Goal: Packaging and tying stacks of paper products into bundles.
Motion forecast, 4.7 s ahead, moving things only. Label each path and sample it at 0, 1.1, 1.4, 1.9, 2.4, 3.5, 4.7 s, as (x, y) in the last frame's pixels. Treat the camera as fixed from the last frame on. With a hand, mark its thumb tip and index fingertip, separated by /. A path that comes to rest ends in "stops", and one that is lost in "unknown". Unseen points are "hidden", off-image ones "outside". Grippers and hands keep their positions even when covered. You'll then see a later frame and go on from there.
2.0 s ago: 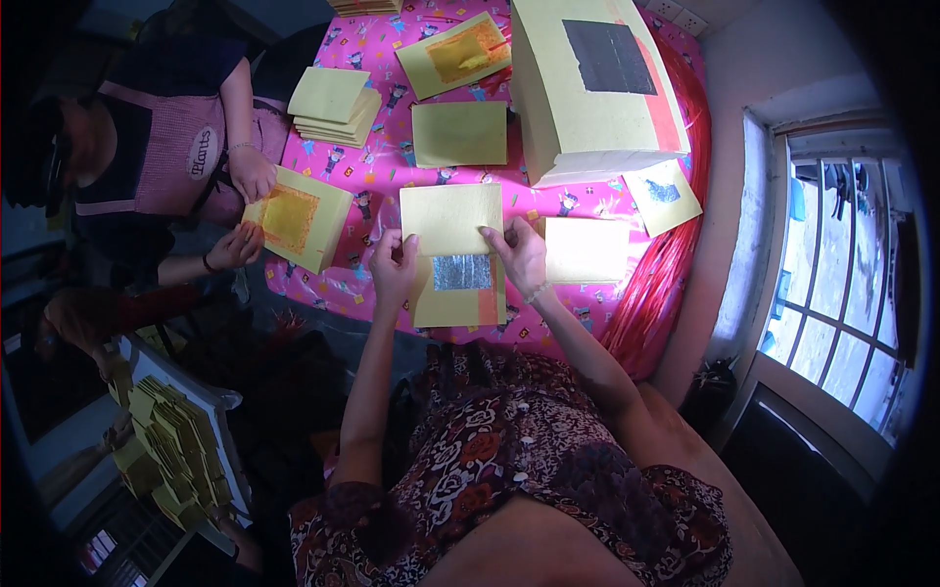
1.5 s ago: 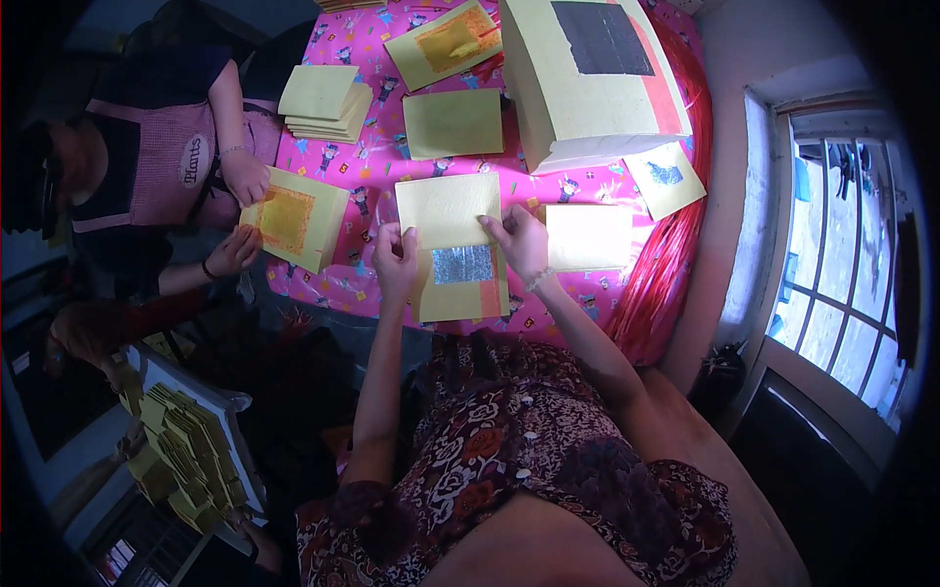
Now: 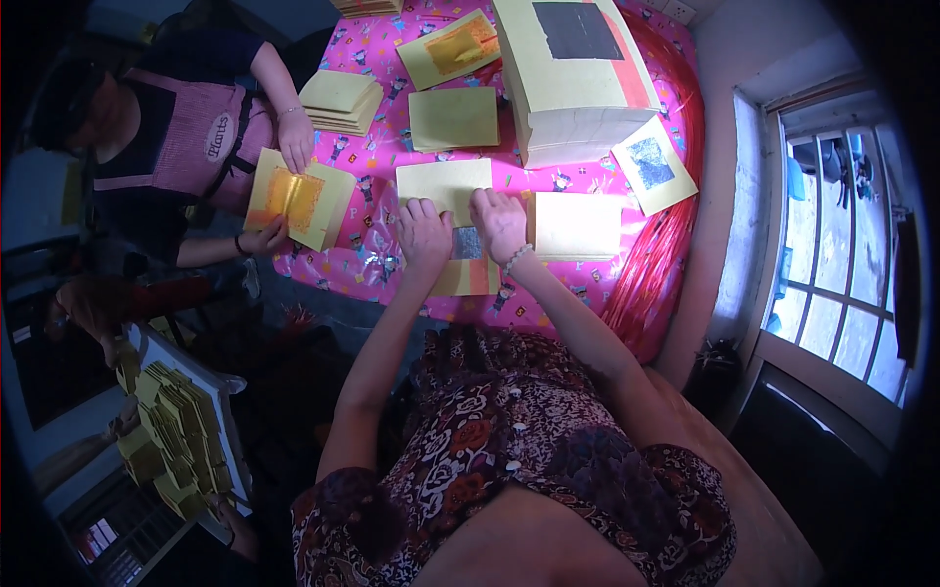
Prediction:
yellow joss paper sheets with silver foil: (445, 192) (429, 195) (418, 199) (429, 191) (470, 187) (568, 213) (539, 213)
left hand: (448, 214)/(427, 209) (431, 216)/(406, 201) (425, 221)/(400, 204) (407, 216)/(400, 215) (424, 208)/(404, 213) (525, 225)/(513, 213) (506, 226)/(502, 224)
right hand: (471, 208)/(479, 205) (469, 222)/(478, 219) (446, 222)/(453, 215) (451, 222)/(455, 213) (475, 220)/(472, 211) (588, 216)/(599, 205) (565, 209)/(574, 206)

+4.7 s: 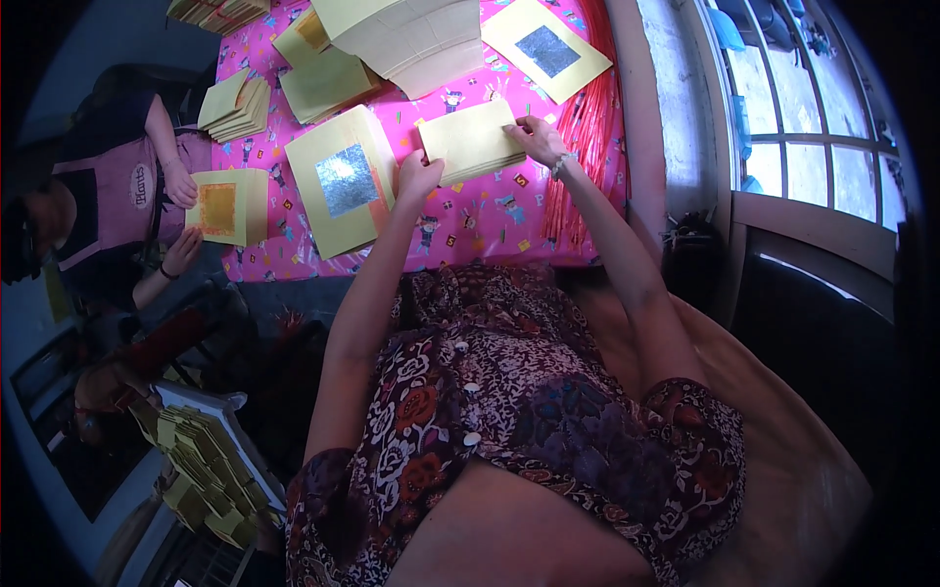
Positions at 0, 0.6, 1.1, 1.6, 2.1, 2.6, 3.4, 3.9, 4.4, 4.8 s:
yellow joss paper sheets with silver foil: (470, 138) (491, 128) stops
yellow joss paper sheets with silver foil: (342, 179) (342, 179) (372, 150) (360, 157) (355, 160) (350, 161) (331, 162) (325, 138) stops
left hand: (439, 160)/(435, 160) (441, 148)/(415, 122) (384, 224)/(373, 195) (371, 222)/(365, 202) (368, 218)/(363, 208) (365, 218)/(361, 210) (327, 217)/(323, 202) (302, 168)/(294, 175) (299, 164)/(285, 170) (302, 157)/(284, 159)
right hand: (505, 129)/(516, 126) (490, 115)/(494, 105) (407, 212)/(403, 196) (401, 209)/(407, 201) (393, 208)/(399, 195) (395, 212)/(399, 197) (394, 192)/(388, 172) (386, 142)/(410, 144) (381, 138)/(407, 141) (388, 139)/(411, 131)

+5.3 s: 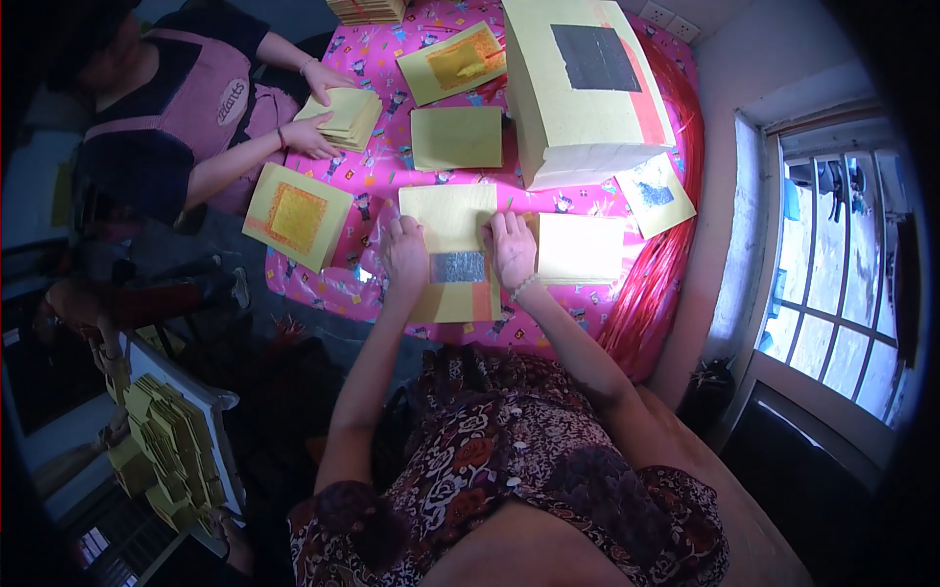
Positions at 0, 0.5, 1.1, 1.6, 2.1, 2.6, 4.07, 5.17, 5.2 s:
yellow joss paper sheets with silver foil: (448, 217) (449, 221) (451, 222) (452, 221) (451, 221) (448, 214) (561, 242) stops
left hand: (424, 229)/(411, 226) (446, 237)/(426, 231) (439, 243)/(418, 223) (425, 245)/(413, 229) (421, 243)/(413, 230) (404, 222)/(403, 215) (523, 246)/(516, 238) (538, 265)/(523, 245) (538, 264)/(524, 245)
right hand: (485, 229)/(494, 225) (464, 247)/(471, 240) (471, 250)/(478, 246) (471, 248)/(479, 243) (457, 253)/(461, 236) (459, 234)/(461, 229) (588, 248)/(595, 239) (592, 246)/(592, 251) (592, 247)/(592, 251)

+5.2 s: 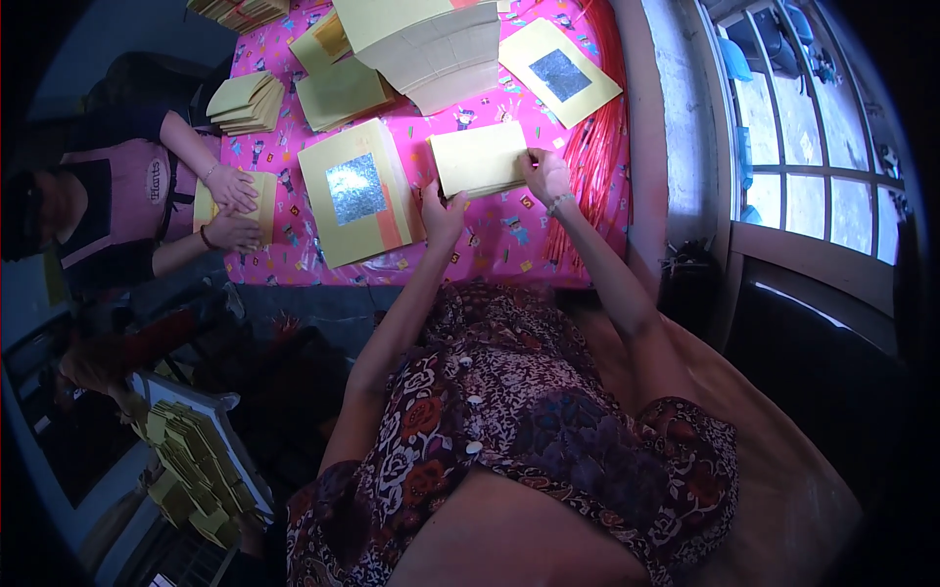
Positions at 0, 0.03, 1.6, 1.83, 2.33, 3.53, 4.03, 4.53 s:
yellow joss paper sheets with silver foil: (352, 189) (352, 189) (352, 189) (352, 189) (335, 198) stops
left hand: (464, 192)/(444, 176) (464, 191)/(445, 175) (441, 200)/(444, 181) (386, 249)/(374, 218) (359, 261)/(353, 240) (362, 254)/(356, 249) (363, 259)/(355, 244) (361, 260)/(350, 242)
right hand: (523, 156)/(527, 161) (523, 156)/(527, 162) (508, 149)/(517, 135) (434, 197)/(433, 178) (395, 247)/(392, 228) (394, 243)/(401, 229) stops

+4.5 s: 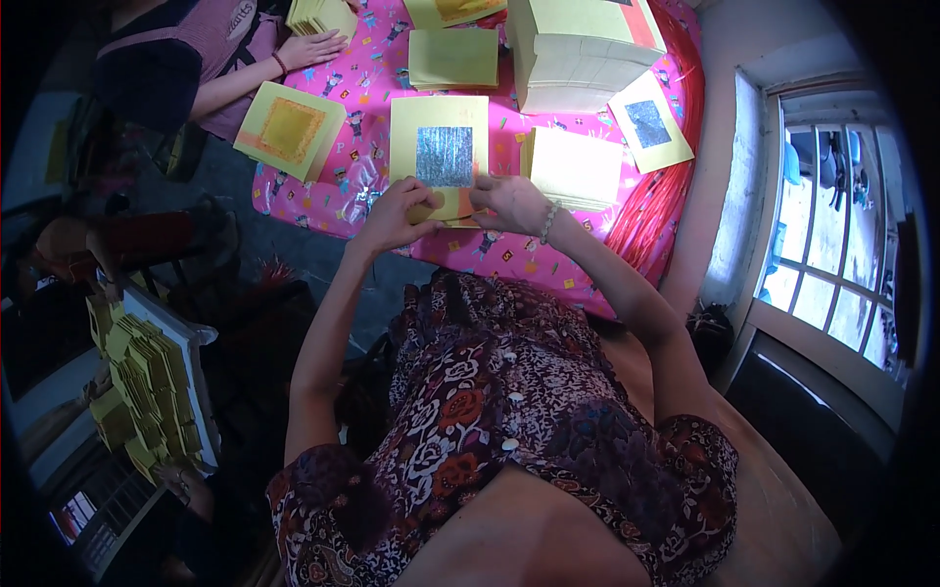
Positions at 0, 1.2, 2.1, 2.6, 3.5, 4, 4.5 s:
yellow joss paper sheets with silver foil: (439, 157) (429, 111) (427, 99) (432, 111) (446, 130) (442, 130) (423, 113)
left hand: (437, 226)/(431, 205) (394, 127)/(380, 139) (392, 109)/(381, 122) (396, 120)/(375, 124) (436, 163)/(425, 153) (436, 166)/(413, 155) (417, 137)/(393, 130)
right hand: (477, 216)/(483, 204) (474, 119)/(489, 125) (467, 104)/(482, 108) (472, 115)/(489, 112) (461, 173)/(465, 164) (463, 177)/(470, 167) (444, 150)/(449, 144)

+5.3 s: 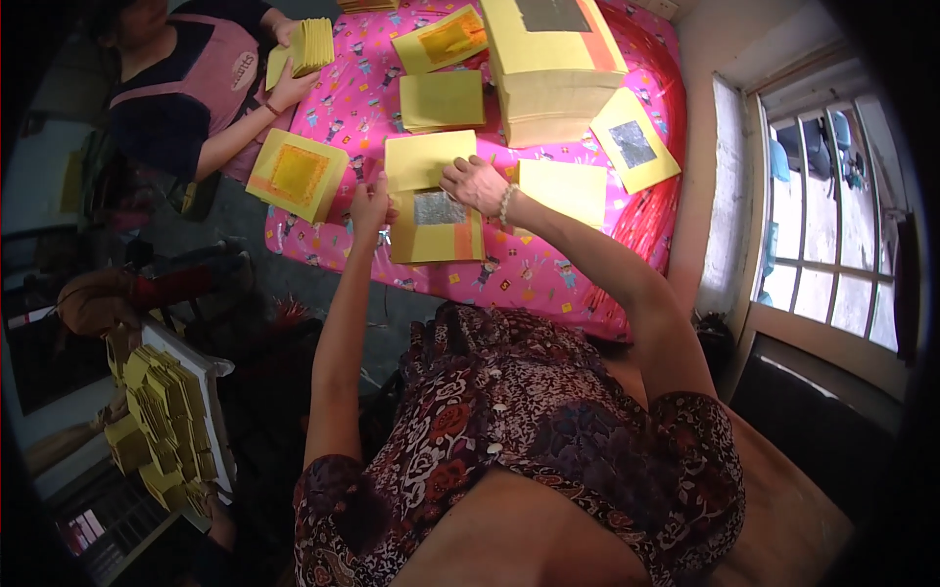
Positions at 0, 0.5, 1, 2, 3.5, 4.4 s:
yellow joss paper sheets with silver foil: (430, 160) (453, 173) (552, 188) (548, 188) (516, 191) (519, 191)
left hand: (381, 173)/(382, 188) (408, 200)/(405, 181) (515, 196)/(507, 181) (520, 194)/(510, 196) (492, 198)/(487, 172) (500, 222)/(511, 199)
right hand: (455, 190)/(452, 185) (500, 174)/(515, 153) (590, 198)/(599, 184) (576, 189)/(585, 191) (534, 187)/(538, 193) (537, 186)/(539, 185)

